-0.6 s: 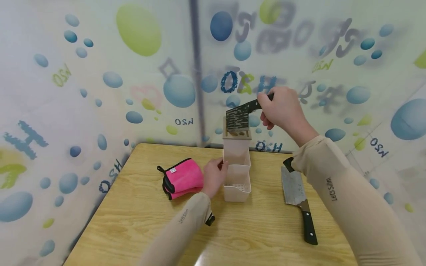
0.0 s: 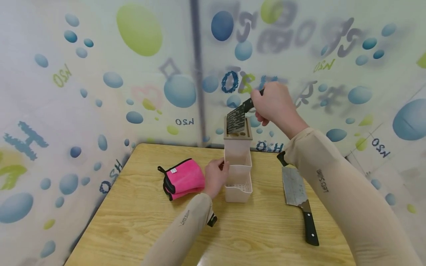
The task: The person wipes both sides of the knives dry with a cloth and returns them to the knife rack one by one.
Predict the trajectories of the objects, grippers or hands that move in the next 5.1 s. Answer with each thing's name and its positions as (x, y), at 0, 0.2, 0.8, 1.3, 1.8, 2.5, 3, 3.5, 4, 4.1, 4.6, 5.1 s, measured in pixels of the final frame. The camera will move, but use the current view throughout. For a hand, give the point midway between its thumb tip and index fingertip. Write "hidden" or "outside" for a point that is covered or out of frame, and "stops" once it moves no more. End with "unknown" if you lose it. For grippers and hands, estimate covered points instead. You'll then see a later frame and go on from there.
black patterned cleaver: (241, 113) (239, 113) (237, 113) (235, 111) (233, 111) (232, 111) (231, 111) (229, 114) (229, 115) (228, 116) stops
right hand: (253, 103) (250, 102) (242, 103) (234, 98) (230, 101) (226, 99) (225, 99) (223, 102) stops

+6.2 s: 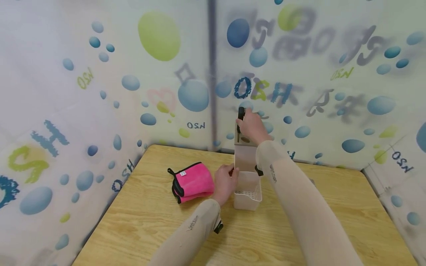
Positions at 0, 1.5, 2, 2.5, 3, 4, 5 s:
pink cloth with black trim: (194, 182) (196, 179) (197, 178) (198, 180) (198, 181) (203, 184) (204, 184)
silver cleaver with black handle: (308, 211) (308, 211) (308, 211) (308, 211) (311, 209) (311, 207) (299, 190)
left hand: (235, 167) (205, 170) (194, 177) (194, 184) (195, 186) (196, 185) (195, 190)
right hand: (239, 114) (280, 160) (297, 186) (313, 211) (316, 225) (315, 235) (304, 207)

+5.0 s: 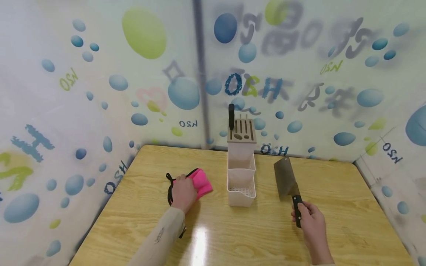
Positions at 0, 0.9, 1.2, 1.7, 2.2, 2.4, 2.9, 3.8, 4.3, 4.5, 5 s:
pink cloth with black trim: (198, 183) (198, 164) (204, 157) (219, 148) (231, 145) (233, 145) (232, 141) (234, 149) (239, 156) (239, 157) (240, 163)
silver cleaver with black handle: (290, 186) (285, 168) (280, 163) (260, 162) (250, 168) (247, 171) (246, 170) (249, 170) (257, 172) (258, 172) (260, 174)
left hand: (189, 189) (189, 165) (195, 158) (210, 150) (223, 146) (225, 145) (224, 140) (228, 148) (234, 157) (236, 159) (242, 166)
right hand: (297, 202) (294, 191) (288, 189) (273, 188) (259, 191) (256, 193) (255, 195) (256, 192) (258, 189) stops

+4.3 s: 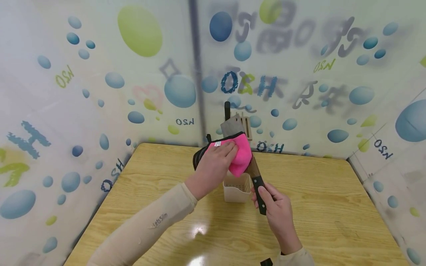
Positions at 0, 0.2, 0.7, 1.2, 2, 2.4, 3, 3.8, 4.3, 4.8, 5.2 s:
pink cloth with black trim: (234, 152) (235, 154) (236, 159) (237, 164) (235, 160) (229, 150) (222, 143) (218, 139) (224, 147) (229, 154) (233, 160)
silver cleaver with black handle: (252, 168) (253, 168) (255, 169) (248, 159) (247, 158) (249, 166) (245, 164) (244, 164) (248, 163) (253, 162) (256, 161)
left hand: (230, 153) (231, 155) (238, 162) (241, 167) (239, 163) (230, 153) (222, 143) (217, 139) (225, 148) (231, 157) (235, 162)

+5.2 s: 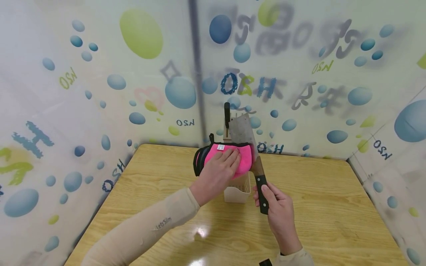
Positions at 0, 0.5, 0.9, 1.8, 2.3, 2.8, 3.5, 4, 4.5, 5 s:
pink cloth with black trim: (232, 160) (233, 161) (236, 166) (233, 161) (225, 151) (218, 143) (212, 136) (214, 137) (224, 148) (229, 153)
silver cleaver with black handle: (255, 161) (255, 162) (249, 157) (245, 161) (243, 169) (238, 168) (234, 165) (235, 166) (242, 170) (247, 171)
left hand: (234, 162) (236, 164) (240, 168) (239, 164) (230, 154) (222, 144) (215, 135) (215, 137) (226, 147) (233, 156)
right hand: (257, 182) (256, 180) (254, 180) (249, 185) (245, 187) (243, 188) (243, 187) (249, 187) stops

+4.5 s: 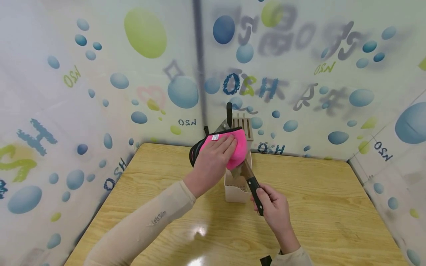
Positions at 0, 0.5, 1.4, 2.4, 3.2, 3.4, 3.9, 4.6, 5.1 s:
pink cloth with black trim: (226, 148) (231, 153) (238, 164) (232, 157) (219, 141) (216, 139) (207, 136) (215, 136) (225, 146)
silver cleaver with black handle: (244, 169) (249, 171) (258, 182) (253, 176) (245, 169) (245, 164) (243, 159) (242, 165) (245, 169)
left hand: (229, 147) (236, 155) (244, 170) (239, 162) (223, 142) (220, 140) (212, 136) (217, 138) (227, 147)

